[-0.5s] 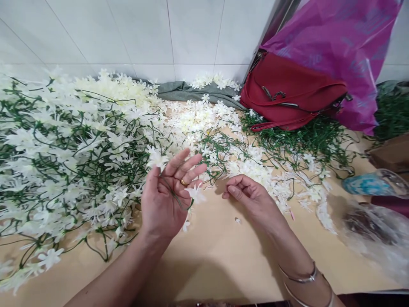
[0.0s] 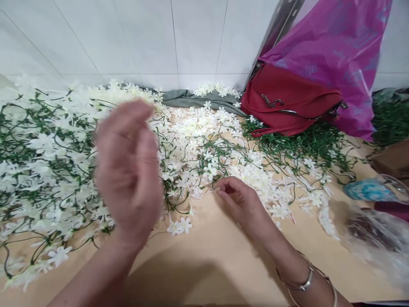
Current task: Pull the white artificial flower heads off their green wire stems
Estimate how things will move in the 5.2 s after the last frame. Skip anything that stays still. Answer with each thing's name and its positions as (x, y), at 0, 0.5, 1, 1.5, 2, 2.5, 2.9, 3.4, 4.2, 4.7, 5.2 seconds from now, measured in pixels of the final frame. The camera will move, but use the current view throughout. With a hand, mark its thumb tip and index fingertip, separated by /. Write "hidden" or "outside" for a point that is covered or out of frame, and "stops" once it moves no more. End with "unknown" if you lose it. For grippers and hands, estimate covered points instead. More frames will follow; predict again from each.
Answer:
right hand: (219, 189)/(217, 190) (222, 184)/(218, 190) (233, 186)/(227, 190) (234, 180)/(230, 182) (233, 196)/(232, 199) (232, 191)/(230, 195) (227, 188)/(232, 191) (223, 188)/(230, 178) (228, 189)/(226, 188) (231, 191)/(227, 189) (227, 188)/(226, 184)

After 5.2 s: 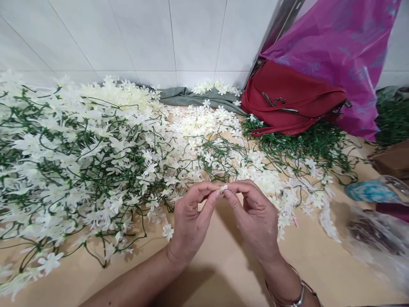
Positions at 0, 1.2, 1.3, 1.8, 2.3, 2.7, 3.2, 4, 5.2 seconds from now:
white artificial flower head: (224, 189) (222, 188) (222, 188) (225, 188) (224, 188) (224, 189) (232, 192) (230, 192) (255, 179)
left hand: (218, 193)/(220, 191) (220, 191)/(221, 191) (220, 191)/(221, 191) (221, 192)/(223, 193) (221, 191)/(223, 193) (219, 192)/(223, 191) (223, 201)/(232, 194) (175, 228)/(182, 227) (227, 187)/(228, 191)
right hand: (227, 191)/(225, 187) (227, 194)/(232, 196) (226, 194)/(233, 197) (228, 191)/(239, 198) (228, 192)/(233, 204) (226, 192)/(236, 190) (235, 192)/(234, 193) (233, 194)/(234, 195) (255, 178)/(256, 181)

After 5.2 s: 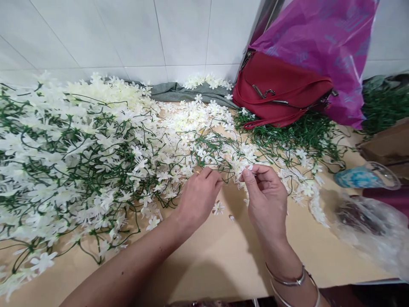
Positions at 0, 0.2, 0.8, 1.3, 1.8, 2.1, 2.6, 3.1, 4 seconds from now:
white artificial flower head: (245, 171) (240, 172) (232, 179) (231, 179) (229, 179) (230, 177) (230, 177) (229, 178) (227, 180)
branched green wire stem: (222, 179) (217, 172) (204, 172) (203, 176) (204, 179) (207, 173) (206, 175) (205, 175) (223, 173)
left hand: (219, 180)/(220, 184) (219, 168)/(215, 170) (225, 170)/(220, 170) (226, 174)/(221, 174) (226, 175)/(221, 177) (225, 174)/(219, 174) (226, 173)/(222, 176) (222, 173)/(225, 174) (224, 177)/(225, 178)
right hand: (244, 170)/(247, 172) (239, 172)/(242, 172) (231, 178)/(234, 177) (229, 178)/(232, 179) (228, 177)/(230, 180) (228, 177)/(230, 179) (230, 175)/(231, 176) stops

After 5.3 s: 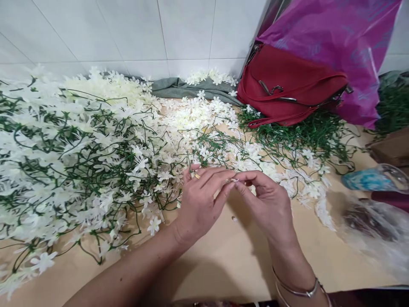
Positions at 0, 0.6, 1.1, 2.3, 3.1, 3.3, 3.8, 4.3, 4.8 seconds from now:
small white artificial flower head: hidden (214, 167) (214, 176) (223, 189) (225, 189) (226, 192) (224, 191) (221, 197) (221, 197)
left hand: (228, 180)/(235, 176) (208, 170)/(213, 167) (213, 181)/(215, 178) (217, 187)/(223, 187) (220, 188)/(227, 185) (222, 188)/(225, 183) (217, 187)/(223, 179) (219, 187)/(224, 188) (189, 168)/(198, 166)
right hand: (235, 181)/(234, 182) (241, 183)/(233, 184) (235, 181)/(235, 184) (222, 185)/(222, 179) (228, 184)/(234, 187) (228, 183)/(234, 187) (230, 182)/(235, 186) (224, 186)/(229, 185) (238, 177)/(242, 181)

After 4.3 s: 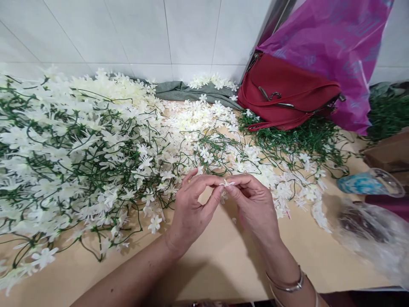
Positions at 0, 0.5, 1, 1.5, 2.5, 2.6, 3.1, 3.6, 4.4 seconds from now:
white artificial flower head: (228, 183) (240, 177) (240, 176) (246, 172) (243, 173) (242, 173) (247, 171) (250, 170) (245, 173)
thin green wire stem: hidden hidden hidden hidden hidden hidden (218, 151) (211, 159) (221, 171)
left hand: (221, 187)/(225, 187) (193, 167)/(202, 165) (199, 191)/(195, 189) (190, 187)/(193, 189) (150, 145)/(147, 128) (145, 145)/(142, 117) (214, 162)/(219, 158) (209, 152)/(208, 156) (216, 176)/(221, 171)
right hand: (225, 185)/(229, 185) (238, 178)/(243, 182) (239, 177)/(242, 181) (246, 173)/(250, 175) (242, 174)/(246, 176) (241, 174)/(245, 175) (245, 173)/(248, 174) (249, 172)/(251, 174) (244, 175)/(247, 175)

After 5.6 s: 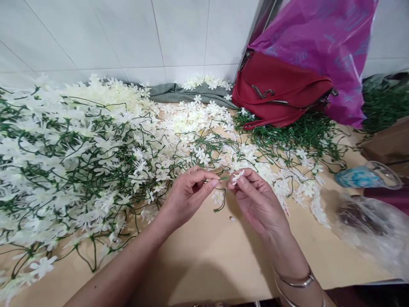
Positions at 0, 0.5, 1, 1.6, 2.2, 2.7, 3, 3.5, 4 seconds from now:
white artificial flower head: (237, 177) (233, 184) (229, 187) (225, 186) (222, 186) (221, 185) (229, 186) (224, 187) hidden
thin green wire stem: (222, 179) (222, 182) (222, 186) (220, 187) (218, 188) (217, 187) (222, 187) (220, 188) hidden
left hand: (217, 182)/(220, 184) (217, 184)/(222, 186) (220, 187)/(220, 193) (221, 187)/(222, 193) (220, 188)/(221, 193) (222, 189)/(224, 195) (222, 187)/(224, 194) (222, 188)/(223, 194) (197, 166)/(191, 145)
right hand: (238, 177)/(239, 178) (234, 183)/(236, 182) (231, 185)/(235, 184) (225, 184)/(229, 186) (223, 185)/(227, 188) (224, 184)/(228, 187) (239, 175)/(233, 177) (224, 184)/(228, 189) (218, 195)/(223, 195)

